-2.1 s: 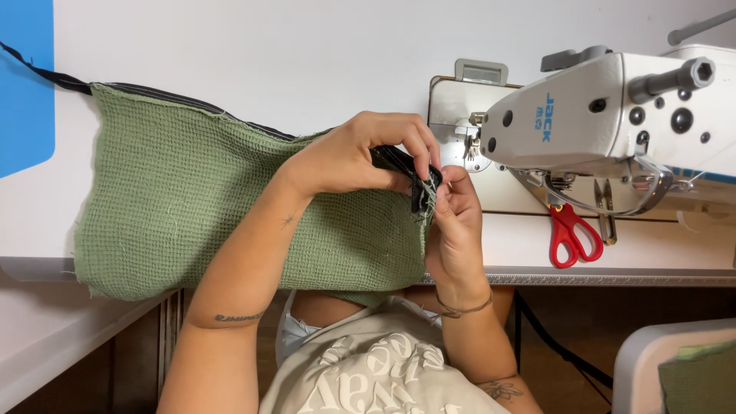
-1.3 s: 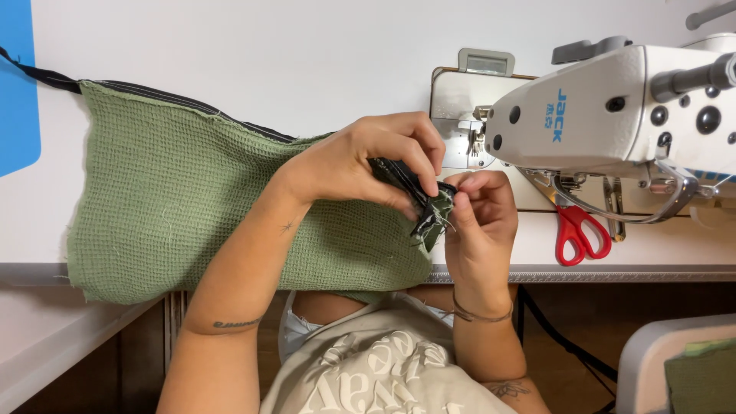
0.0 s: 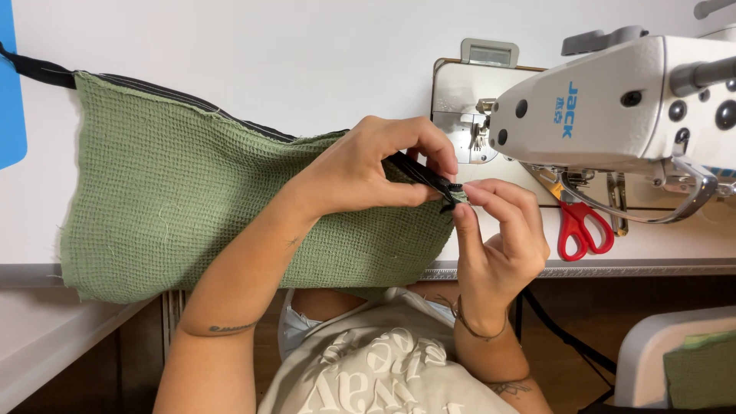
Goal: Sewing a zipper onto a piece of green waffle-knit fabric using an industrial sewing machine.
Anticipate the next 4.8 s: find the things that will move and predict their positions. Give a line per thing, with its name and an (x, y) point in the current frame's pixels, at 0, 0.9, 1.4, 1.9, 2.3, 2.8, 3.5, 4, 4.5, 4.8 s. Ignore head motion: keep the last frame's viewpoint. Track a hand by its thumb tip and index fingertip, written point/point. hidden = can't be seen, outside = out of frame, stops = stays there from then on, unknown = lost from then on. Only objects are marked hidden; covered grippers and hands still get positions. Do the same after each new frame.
green waffle-knit fabric with black zipper: (236, 198) (232, 216) (245, 244) (249, 233) (246, 233) (249, 228) stops
left hand: (445, 196)/(455, 172) (455, 268)/(454, 231) (459, 270)/(455, 250) (471, 210)/(459, 197) (468, 209)/(482, 191) (457, 203)/(459, 194) (453, 215)/(457, 201) (444, 197)/(457, 191) (456, 252)/(486, 203) (453, 240)/(450, 222)
right hand: (457, 194)/(470, 186) (464, 223)/(465, 231) (478, 243)/(474, 250) (473, 224)/(481, 210) (458, 225)/(495, 214) (478, 206)/(475, 212) (470, 210)/(461, 211) (461, 202)/(481, 198) (463, 219)/(470, 227) (458, 226)/(463, 230)

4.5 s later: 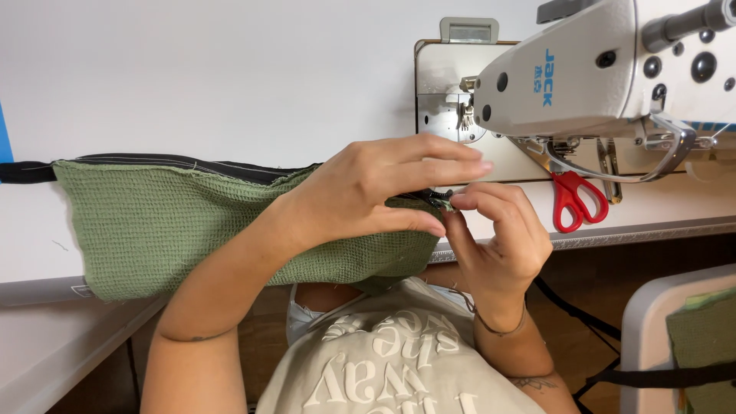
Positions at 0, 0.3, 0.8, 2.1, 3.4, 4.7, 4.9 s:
green waffle-knit fabric with black zipper: (239, 222) (239, 220) (233, 224) (256, 267) (344, 237) (322, 189) (324, 188)
left hand: (450, 228)/(475, 175) (446, 216)/(441, 198) (432, 179)/(432, 167) (440, 191)/(435, 177) (468, 152)/(468, 138) (459, 147)/(464, 122) (459, 144)/(463, 116)
right hand: (454, 195)/(462, 202) (451, 203)/(456, 206) (460, 182)/(480, 176) (449, 215)/(461, 217) (480, 179)/(482, 153) (474, 144)/(480, 121) (475, 140)/(479, 117)

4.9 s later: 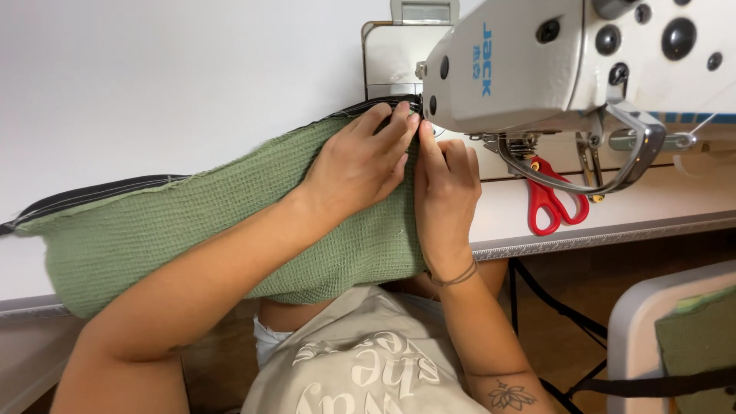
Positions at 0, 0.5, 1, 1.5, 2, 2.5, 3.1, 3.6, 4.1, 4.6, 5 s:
left hand: (407, 150)/(409, 119) (406, 150)/(410, 117) (412, 150)/(417, 118) (405, 150)/(423, 117) (420, 155)/(418, 130) (430, 166)/(421, 129) (423, 172)/(431, 122) (421, 172)/(429, 119) (420, 173)/(428, 117) (426, 168)/(426, 112) (426, 164)/(426, 109)
right hand: (427, 145)/(428, 119) (427, 143)/(428, 120) (427, 157)/(437, 132) (427, 188)/(447, 176) (433, 189)/(430, 161) (423, 180)/(444, 144) (415, 173)/(445, 114) (415, 170)/(444, 115) (412, 172)/(442, 115) (680, 202)/(692, 171) (658, 197)/(700, 168)

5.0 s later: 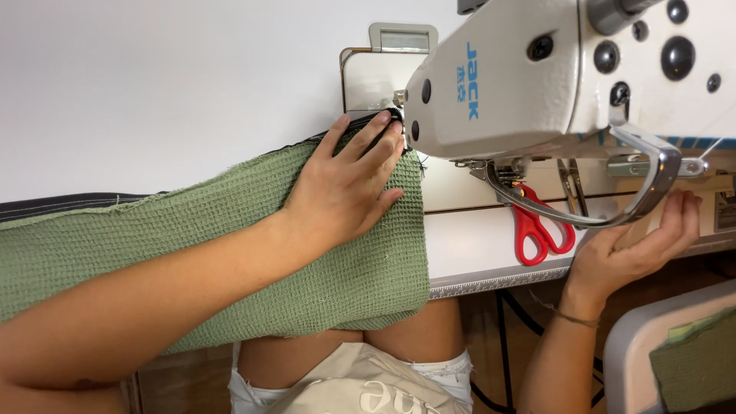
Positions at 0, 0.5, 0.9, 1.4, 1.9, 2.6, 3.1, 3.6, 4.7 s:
green waffle-knit fabric with black zipper: (224, 224) (227, 223) (230, 227) (228, 227) (207, 247) (209, 245) (214, 250) (213, 245) (212, 239)
left hand: (404, 191)/(402, 136) (401, 190)/(398, 143) (402, 199)/(401, 148) (405, 196)/(403, 144) (339, 167)/(323, 123) (241, 177)/(220, 160) (310, 147)/(303, 128) (382, 255)/(366, 230) (387, 272)/(369, 246)
right hand: (637, 223)/(673, 194) (630, 211)/(634, 189) (633, 212)/(641, 189) (605, 255)/(624, 235) (409, 277)/(420, 250) (412, 245)/(418, 241) (397, 290)/(422, 268) (408, 287)/(420, 267) (416, 292)/(411, 264)

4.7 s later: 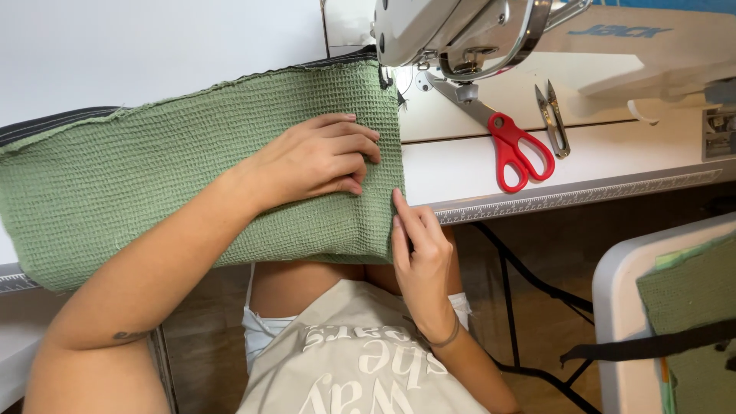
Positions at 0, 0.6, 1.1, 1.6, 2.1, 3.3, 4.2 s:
green waffle-knit fabric with black zipper: (207, 173) (205, 183) (206, 188) (209, 179) (215, 176) (208, 192) (213, 216)
left hand: (370, 197)/(354, 178) (377, 165)/(386, 115) (378, 165)/(386, 114) (372, 163)/(382, 111) (372, 163)/(380, 111) (369, 157)/(377, 106) (376, 150)/(385, 103)
right hand: (401, 220)/(394, 193) (395, 228)/(393, 201) (395, 228)/(395, 202) (395, 226)/(392, 198) (384, 224)/(389, 196) (393, 223)/(392, 192) (399, 220)/(397, 189)

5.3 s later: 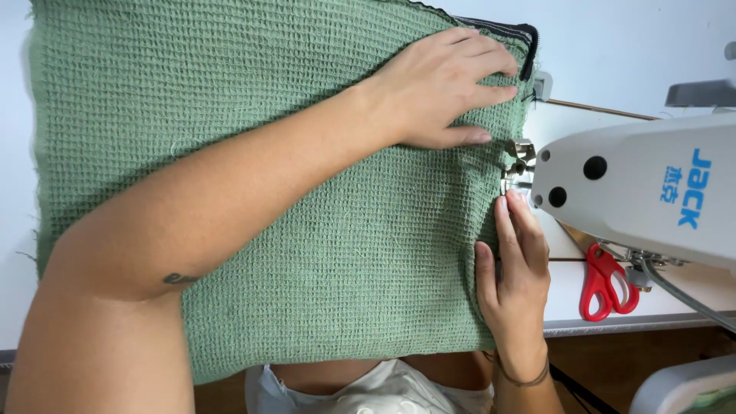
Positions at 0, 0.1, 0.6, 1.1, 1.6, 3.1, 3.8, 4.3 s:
green waffle-knit fabric with black zipper: (270, 184) (274, 179) (275, 181) (276, 181) (277, 185) (278, 167) (304, 163) (303, 161)
left hand: (488, 139)/(509, 95) (505, 107)/(509, 77) (526, 87)/(533, 59) (513, 99)/(523, 69) (454, 155)/(468, 158) (497, 55)/(518, 15) (125, 275)/(102, 291) (144, 260)/(119, 284)
right hand: (486, 243)/(499, 202) (485, 243)/(498, 200) (486, 249)/(501, 207) (483, 263)/(501, 222) (482, 270)/(501, 229) (473, 273)/(486, 262) (469, 277)/(484, 263) (441, 299)/(454, 267)

